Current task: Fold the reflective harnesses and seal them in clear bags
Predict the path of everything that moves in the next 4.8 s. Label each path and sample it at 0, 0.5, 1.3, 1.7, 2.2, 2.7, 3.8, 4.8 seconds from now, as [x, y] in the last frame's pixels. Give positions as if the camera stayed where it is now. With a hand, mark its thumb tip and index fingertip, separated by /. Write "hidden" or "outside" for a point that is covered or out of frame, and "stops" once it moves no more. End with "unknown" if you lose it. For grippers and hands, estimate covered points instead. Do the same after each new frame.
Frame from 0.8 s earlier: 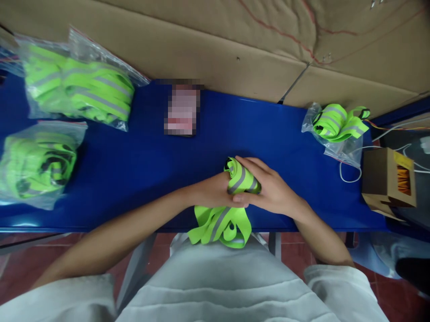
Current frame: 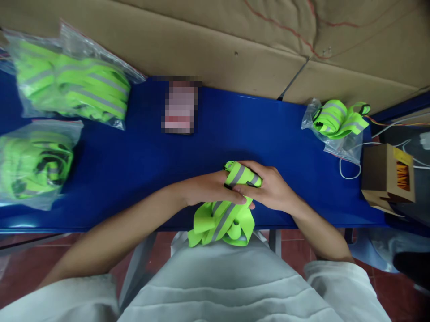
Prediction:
neon green reflective harness: [230, 206] [237, 198] [255, 171] [257, 170] [251, 172] [247, 169] [280, 146] [297, 135]
left hand: [249, 207]/[257, 196] [255, 195]/[259, 192] [248, 167]/[241, 173] [245, 168]/[236, 178] [244, 177]/[243, 167] [238, 172]/[238, 162] [236, 143]/[245, 145] [240, 148]/[243, 149]
right hand: [234, 188]/[232, 166] [250, 171]/[249, 159] [288, 135]/[270, 144] [289, 136]/[283, 143] [275, 142]/[263, 146] [282, 138]/[268, 144] [326, 116]/[309, 115] [353, 114]/[330, 115]

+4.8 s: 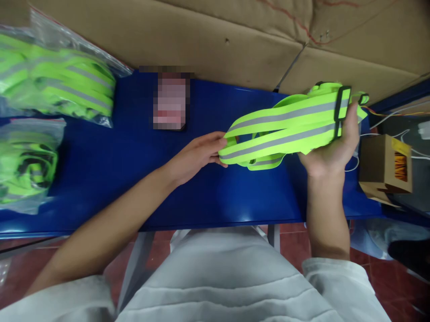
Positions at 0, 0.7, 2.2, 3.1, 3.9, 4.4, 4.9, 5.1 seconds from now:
neon green reflective harness: [292, 127] [281, 134] [273, 163] [258, 187] [241, 188] [239, 193] [251, 172] [251, 168]
left hand: [233, 143]/[237, 144] [232, 153]/[224, 104] [260, 186]/[230, 181] [269, 210]/[270, 196] [252, 200]/[251, 196] [249, 209]/[250, 194] [256, 196]/[258, 184] [253, 190]/[252, 169]
right hand: [351, 101]/[328, 104] [326, 108]/[307, 106] [286, 154]/[281, 147] [262, 171]/[258, 159] [251, 159]/[242, 149] [233, 190]/[231, 153] [252, 153]/[254, 136] [256, 151]/[258, 135]

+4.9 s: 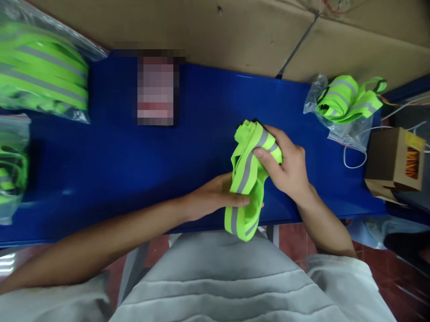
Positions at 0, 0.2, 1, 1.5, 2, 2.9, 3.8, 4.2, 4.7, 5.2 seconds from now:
neon green reflective harness: [250, 174] [250, 170] [242, 167] [237, 171] [239, 175] [248, 169] [237, 173] [239, 176] [245, 170] [249, 179]
left hand: [255, 203]/[258, 187] [252, 196]/[251, 170] [245, 179]/[240, 155] [243, 180]/[242, 169] [251, 188]/[246, 177] [242, 170]/[232, 180] [244, 189]/[246, 182] [248, 196]/[251, 178] [247, 195]/[245, 191] [243, 202]/[240, 207]
right hand: [251, 154]/[254, 133] [255, 152]/[258, 132] [245, 159]/[255, 135] [241, 162]/[250, 137] [249, 158]/[249, 144] [266, 148]/[254, 143] [244, 167]/[242, 146] [248, 168]/[246, 147] [259, 157]/[250, 148] [259, 153]/[238, 164]

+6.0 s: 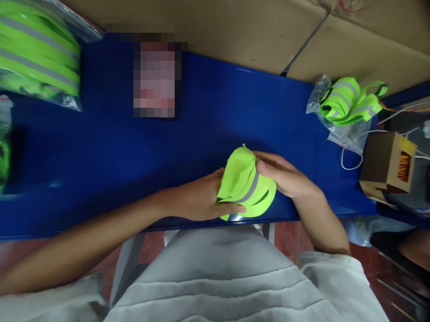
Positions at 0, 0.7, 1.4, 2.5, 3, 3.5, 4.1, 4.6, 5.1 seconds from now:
neon green reflective harness: [246, 182] [245, 175] [244, 173] [250, 163] [268, 153] [264, 147] [257, 154] [260, 149] [262, 154]
left hand: [248, 209]/[248, 204] [244, 195]/[238, 196] [248, 211]/[237, 201] [251, 190]/[241, 193] [242, 189]/[252, 174] [232, 168]/[238, 171] [241, 181]/[237, 183] [233, 178]/[231, 174] [250, 177]/[235, 182]
right hand: [253, 163]/[234, 158] [254, 157]/[243, 148] [237, 183]/[238, 145] [249, 170]/[249, 140] [277, 168]/[268, 131] unknown

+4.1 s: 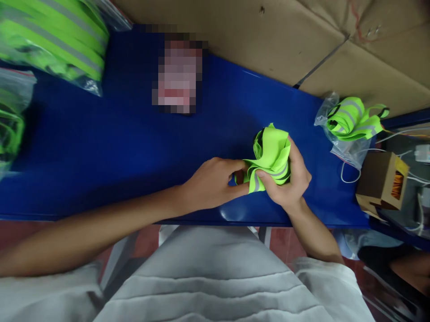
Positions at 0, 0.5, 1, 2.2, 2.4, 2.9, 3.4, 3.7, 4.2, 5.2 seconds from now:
neon green reflective harness: [270, 157] [273, 154] [275, 158] [266, 158] [266, 159] [275, 152] [268, 151] [261, 152] [257, 156] [245, 163]
clear plastic zip bag: [325, 110] [325, 110] [325, 110] [325, 110] [325, 110] [325, 110] [325, 110] [325, 110] [325, 110] [341, 137]
left hand: [250, 182]/[245, 184] [244, 178]/[242, 175] [263, 178]/[245, 183] [253, 185]/[242, 183] [254, 185]/[251, 183] [258, 166]/[240, 150] [252, 160]/[239, 149] [247, 156]/[244, 145] [259, 172]/[259, 145] [254, 181]/[254, 158]
right hand: [253, 175]/[285, 136] [262, 169]/[287, 132] [270, 161]/[288, 131] [275, 155]/[269, 139] [279, 155]/[267, 141] [297, 142]/[266, 139] [289, 147]/[259, 139] [262, 167]/[266, 143] [263, 162]/[256, 145] [333, 141]/[331, 137]

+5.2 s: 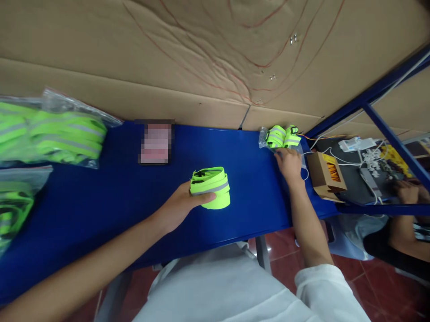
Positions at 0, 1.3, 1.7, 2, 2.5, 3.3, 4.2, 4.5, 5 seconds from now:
neon green reflective harness: [211, 186] [208, 206] [206, 195] [202, 193] [204, 194] [204, 191] [201, 200] [202, 195] [202, 188]
clear plastic zip bag: [282, 150] [218, 156] [219, 163] [213, 157] [219, 162] [217, 164] [233, 163] [225, 152] [218, 158]
left hand: [218, 196]/[219, 181] [208, 221]/[219, 186] [210, 208]/[217, 190] [203, 206]/[212, 186] [208, 208]/[213, 191] [210, 200]/[209, 183] [212, 207]/[198, 191] [212, 202]/[205, 173] [206, 193]/[195, 181]
right hand: [277, 154]/[276, 152] [217, 187]/[212, 183] [219, 186]/[217, 185] [217, 190]/[215, 184] [224, 182]/[223, 183] [225, 185]/[224, 183] [221, 207]/[206, 207] [222, 199]/[208, 194] [218, 201]/[204, 196]

